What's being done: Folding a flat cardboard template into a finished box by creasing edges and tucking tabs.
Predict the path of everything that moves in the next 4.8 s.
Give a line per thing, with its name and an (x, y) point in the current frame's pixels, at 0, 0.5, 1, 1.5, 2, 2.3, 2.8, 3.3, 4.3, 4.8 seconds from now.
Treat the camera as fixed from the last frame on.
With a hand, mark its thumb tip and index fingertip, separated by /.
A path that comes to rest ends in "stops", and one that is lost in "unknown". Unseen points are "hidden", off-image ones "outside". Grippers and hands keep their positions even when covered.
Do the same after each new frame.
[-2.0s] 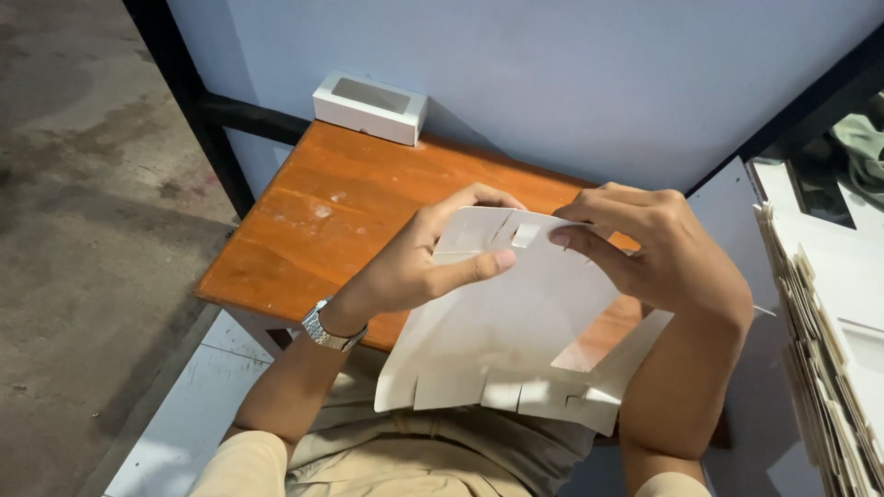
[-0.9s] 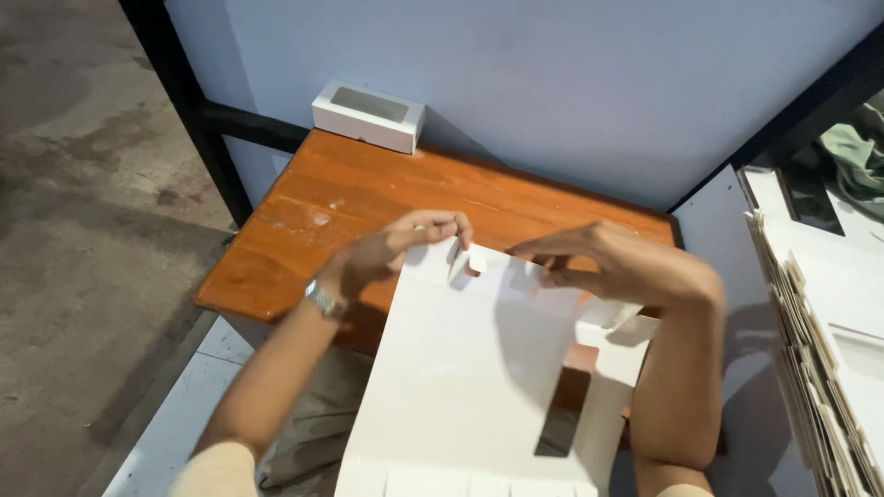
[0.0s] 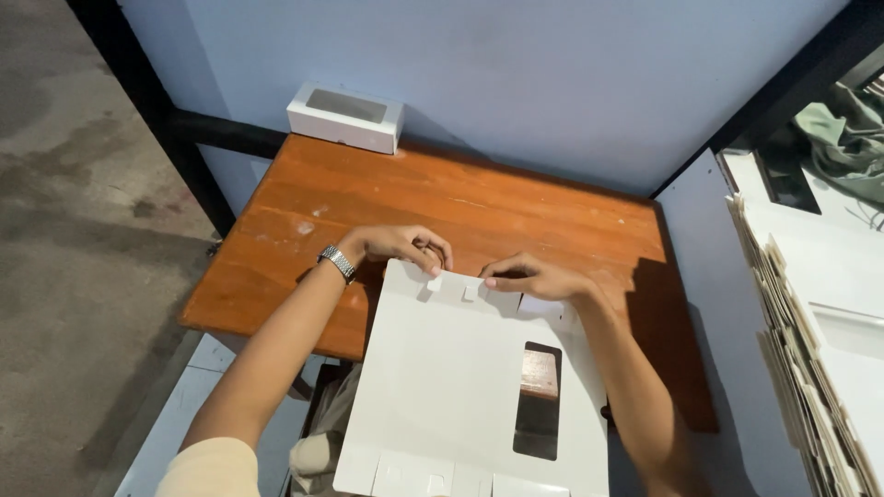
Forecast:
white cardboard box template with window: (477, 387) (476, 393) (470, 390) (470, 385) (480, 372) (477, 374) (477, 368) (461, 359) (477, 361) (477, 358)
left hand: (439, 274)/(449, 270) (440, 290)/(459, 285) (444, 294)/(455, 297) (451, 285)/(454, 290) (452, 282)/(450, 282) (447, 289)/(448, 284) (471, 287)/(477, 272) (474, 276)/(481, 266) (486, 281)/(493, 271) (484, 272)/(494, 257)
right hand: (483, 285)/(477, 297) (477, 291)/(471, 281) (501, 286)/(495, 284) (508, 310)/(496, 299) (494, 284)/(491, 267) (489, 288)/(489, 277) (488, 280)/(494, 278) (493, 277)/(493, 274) (498, 277)/(501, 277) (501, 268)/(501, 265)

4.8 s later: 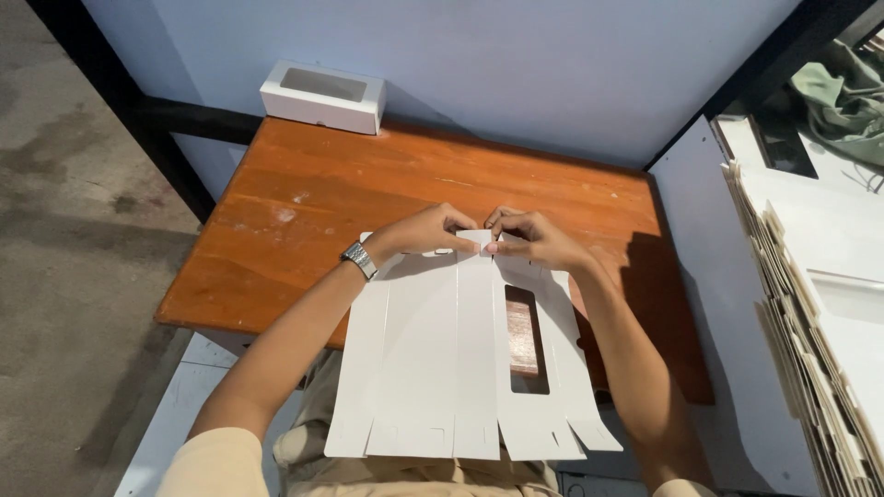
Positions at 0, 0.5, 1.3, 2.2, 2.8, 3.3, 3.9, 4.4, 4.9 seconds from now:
white cardboard box template with window: (470, 342) (448, 335) (478, 360) (491, 369) (484, 366) (474, 354) (490, 357) (500, 375) (484, 325)
left hand: (473, 254)/(483, 238) (450, 251)/(464, 236) (498, 230)/(509, 238) (514, 247)/(516, 241) (517, 238)/(519, 221) (525, 223)/(539, 202) (570, 212)/(560, 209) (574, 242)/(560, 236) (520, 188)/(514, 174)
right hand: (490, 248)/(490, 246) (518, 247)/(514, 233) (526, 207)/(529, 219) (564, 204)/(554, 213) (560, 207)/(555, 218) (553, 198)/(552, 221) (578, 187)/(568, 206) (579, 212)/(575, 231) (569, 249)/(529, 217)

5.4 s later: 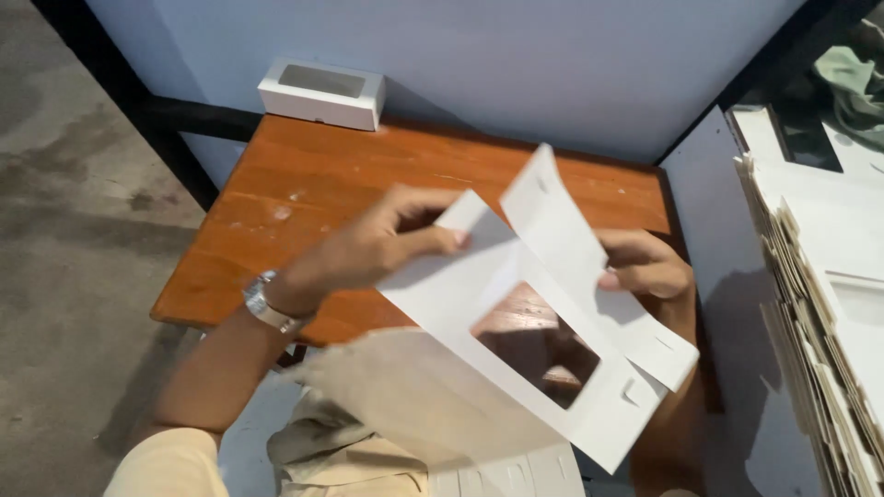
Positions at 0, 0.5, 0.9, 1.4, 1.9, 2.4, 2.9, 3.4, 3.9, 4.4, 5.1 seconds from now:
white cardboard box template with window: (483, 376) (516, 449) (527, 430) (508, 391) (517, 400) (531, 397) (568, 364) (586, 337) (543, 215) (517, 368) (459, 337)
left hand: (468, 241)/(485, 242) (507, 308)/(508, 337) (481, 289)/(544, 302) (466, 298)/(420, 316) (486, 310)/(456, 325) (430, 293)/(491, 288) (401, 290)/(456, 289) (416, 240)/(477, 253) (361, 259)/(414, 201) (441, 307)/(442, 301) (455, 243)/(418, 264)
right hand: (593, 294)/(577, 274) (640, 280)/(613, 284) (658, 247)/(639, 254) (603, 234)/(614, 179) (557, 252)/(549, 235) (593, 228)/(588, 215) (663, 214)/(656, 198) (683, 203)/(687, 178) (676, 207)/(696, 183) (499, 306)/(515, 227) (550, 242)/(546, 215)

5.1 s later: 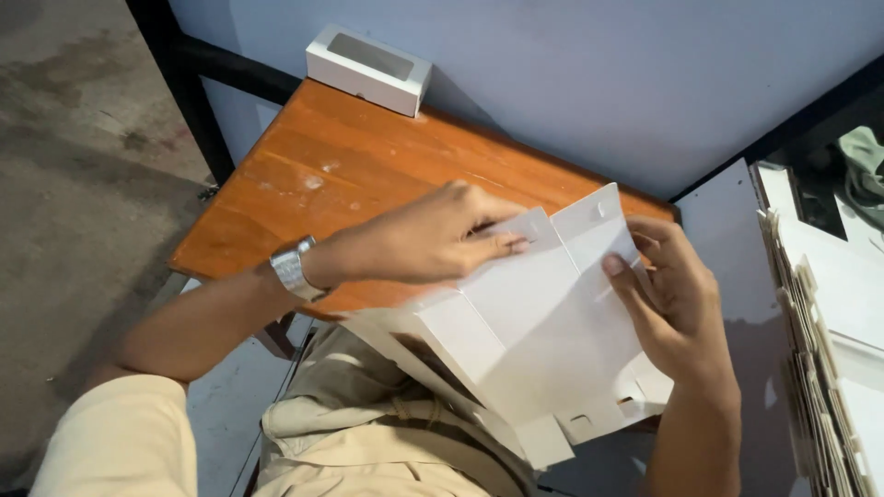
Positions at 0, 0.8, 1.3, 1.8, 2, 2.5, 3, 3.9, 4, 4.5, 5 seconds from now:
white cardboard box template with window: (511, 338) (453, 408) (508, 385) (503, 395) (503, 400) (564, 388) (584, 402) (576, 361) (543, 310) (456, 255) (462, 239)
left hand: (527, 246)/(488, 261) (553, 286)/(546, 301) (522, 278)/(504, 297) (526, 285)/(520, 282) (526, 292)/(516, 282) (523, 277)/(521, 280) (500, 300)/(532, 294) (474, 236)/(488, 227) (475, 235)/(479, 207) (455, 281)/(473, 227) (464, 285)/(492, 243)
right hand: (614, 261)/(610, 234) (629, 329)/(609, 315) (689, 287)/(685, 298) (706, 321)/(708, 309) (701, 322)/(700, 316) (745, 361)/(738, 349) (723, 372)/(723, 360) (686, 279)/(693, 264) (672, 267)/(681, 251) (561, 255)/(595, 222) (544, 258)/(571, 217)

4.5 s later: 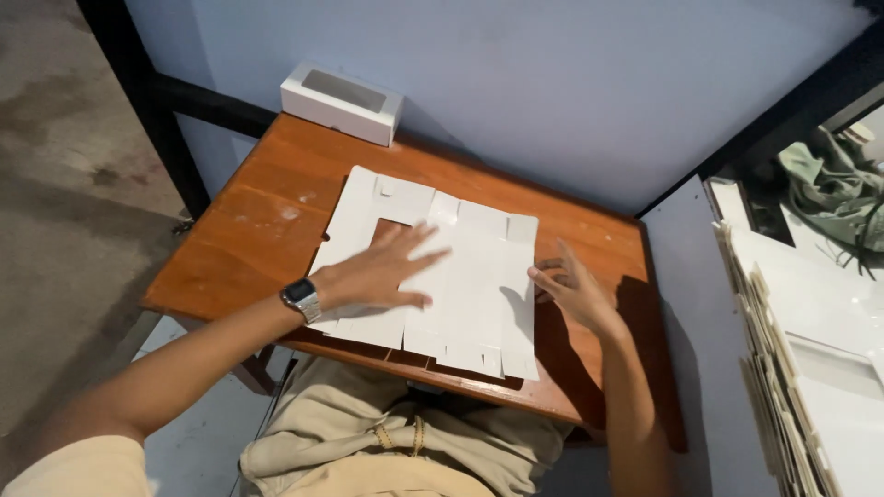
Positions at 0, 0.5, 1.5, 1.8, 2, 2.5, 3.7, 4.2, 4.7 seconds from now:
white cardboard box template with window: (431, 276) (437, 261) (459, 301) (458, 301) (459, 301) (451, 309) (457, 349) (451, 349) (447, 345)
left hand: (431, 301)/(446, 249) (441, 305)/(466, 262) (419, 212)/(426, 214) (410, 206)/(423, 216) (438, 224)/(445, 208) (441, 240)/(442, 223) (455, 259)/(439, 255) (469, 241)/(456, 251) (468, 240)/(453, 253)
right hand: (532, 271)/(563, 238) (517, 275)/(540, 235) (533, 240)/(538, 235) (532, 241)/(517, 228) (523, 244)/(507, 235) (499, 265)/(503, 240) (491, 271)/(499, 280) (472, 251)/(488, 266) (467, 249)/(477, 263)

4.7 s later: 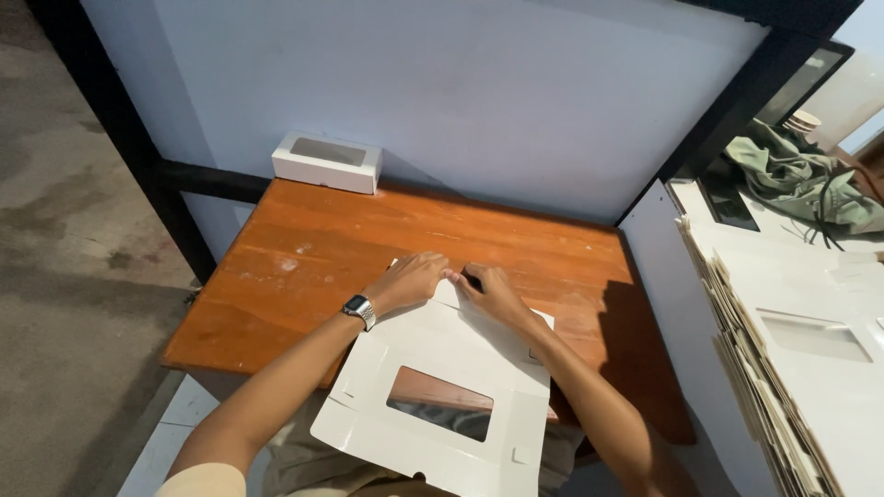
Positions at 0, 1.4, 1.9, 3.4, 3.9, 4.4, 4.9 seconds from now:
white cardboard box template with window: (445, 370) (442, 363) (437, 358) (428, 348) stops
left hand: (449, 268)/(438, 282) (448, 275)/(443, 284) (441, 268)/(433, 280) (428, 263)/(426, 270) (436, 268)/(433, 274) (434, 267)/(433, 272) (430, 258)/(425, 263)
right hand: (452, 277)/(463, 289) (459, 275)/(473, 293) (461, 274)/(477, 289) (478, 274)/(499, 294) (479, 275)/(499, 292) (482, 273)/(501, 288) (481, 272)/(494, 283)

